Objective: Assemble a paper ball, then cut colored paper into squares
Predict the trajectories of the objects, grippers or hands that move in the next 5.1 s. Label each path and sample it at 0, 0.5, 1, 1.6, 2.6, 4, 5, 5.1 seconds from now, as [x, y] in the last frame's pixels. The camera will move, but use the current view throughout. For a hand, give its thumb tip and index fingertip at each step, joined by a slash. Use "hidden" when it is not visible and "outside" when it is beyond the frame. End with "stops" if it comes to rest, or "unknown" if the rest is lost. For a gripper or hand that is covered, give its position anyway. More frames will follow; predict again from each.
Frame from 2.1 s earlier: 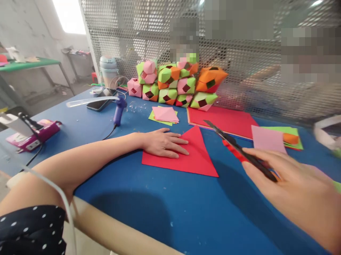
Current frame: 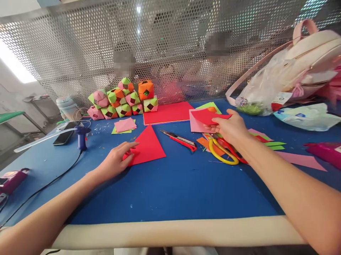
red and black utility knife: [181, 141] [181, 141] [181, 141] [181, 141] [176, 138] [193, 133] stops
large folded red paper sheet: [145, 148] [145, 148] [145, 148] [146, 148] [145, 147] [163, 152] [161, 159] [159, 158]
red paper offcut strip: [207, 117] [202, 119] [202, 118] [202, 122] stops
left hand: [133, 153]/[140, 146] [135, 156]/[141, 149] [133, 158]/[141, 150] [138, 165]/[138, 151] [122, 152]/[126, 136] [135, 157]/[138, 144] [127, 141]/[125, 142] [126, 140]/[123, 143]
right hand: [213, 110]/[213, 110] [201, 114]/[200, 115] [203, 119]/[204, 117] [169, 150]/[163, 145] [181, 142]/[176, 136] [173, 148]/[169, 139] unknown

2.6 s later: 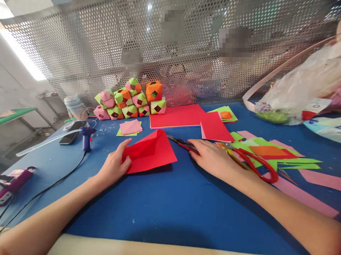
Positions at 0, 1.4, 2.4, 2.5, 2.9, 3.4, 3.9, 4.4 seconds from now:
red and black utility knife: [185, 145] [204, 142] stops
large folded red paper sheet: [151, 153] [170, 161] [167, 168] [166, 167] [170, 168] [163, 161] [168, 159] [165, 172]
left hand: [127, 157]/[131, 140] [140, 164]/[143, 150] [133, 147]/[130, 147] [131, 145]/[128, 147] [132, 146]/[130, 148] [140, 150]/[142, 144] [144, 157]/[144, 145] [142, 166]/[143, 148]
right hand: [191, 150]/[185, 143] [183, 158]/[178, 148] unknown

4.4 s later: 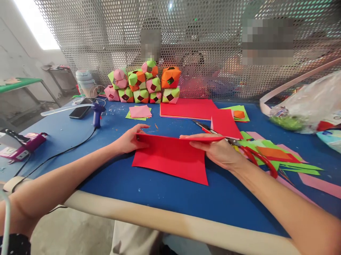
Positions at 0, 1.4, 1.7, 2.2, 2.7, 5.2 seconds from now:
large folded red paper sheet: [170, 154] [160, 159] [160, 159] [163, 158] [164, 149] [165, 150]
left hand: [150, 146]/[152, 130] [130, 143]/[139, 135] [133, 146]/[139, 143] [142, 164]/[145, 164] [145, 160]/[147, 158] [134, 157]/[135, 159]
right hand: [189, 143]/[187, 138] [181, 176]/[167, 170] [183, 176]/[167, 170] [180, 179]/[170, 171] [190, 163]/[184, 163] [200, 169]/[187, 172]

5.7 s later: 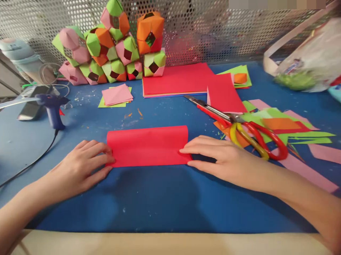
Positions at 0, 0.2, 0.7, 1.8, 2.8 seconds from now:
left hand: [109, 166]/[116, 164] [109, 167]/[116, 164] [109, 165]/[119, 164] [112, 168]/[119, 167] [189, 213]/[157, 174]
right hand: [191, 159]/[180, 156] [190, 158]/[180, 156] [200, 152]/[183, 153] [192, 158]/[180, 159] [201, 164]/[180, 167]

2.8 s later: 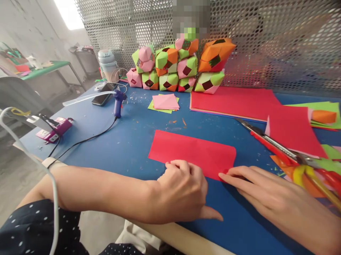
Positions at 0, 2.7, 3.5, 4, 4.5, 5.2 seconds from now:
large folded red paper sheet: [192, 153] [195, 154] [189, 149] [190, 148] [188, 147] [187, 150]
left hand: [224, 224]/[193, 177] [212, 213]/[195, 174] [203, 199]/[194, 169] [212, 212]/[200, 171] [214, 221]/[194, 171] [215, 222]/[197, 171]

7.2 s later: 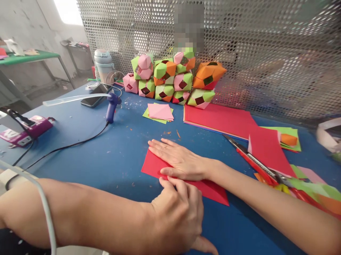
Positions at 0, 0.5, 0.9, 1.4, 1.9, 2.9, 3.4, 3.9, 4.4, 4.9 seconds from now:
large folded red paper sheet: [184, 177] [183, 168] [181, 172] [181, 169] [184, 167] [202, 143] [210, 164] [186, 154] [182, 154] [181, 152]
left hand: outside/[191, 191] outside/[192, 191] outside/[192, 190] outside/[192, 190] [217, 249]/[192, 191] [184, 140]/[177, 128] [192, 157]/[197, 139] [171, 138]/[175, 132] [160, 136]/[159, 137] [161, 134]/[165, 131]
right hand: [160, 176]/[148, 150] [206, 193]/[192, 160] [172, 174]/[159, 149] [182, 176]/[168, 149] [214, 174]/[203, 157] [214, 157]/[213, 157] [250, 143]/[234, 142] [224, 159]/[228, 169] [214, 159]/[220, 170] [217, 159]/[216, 143]

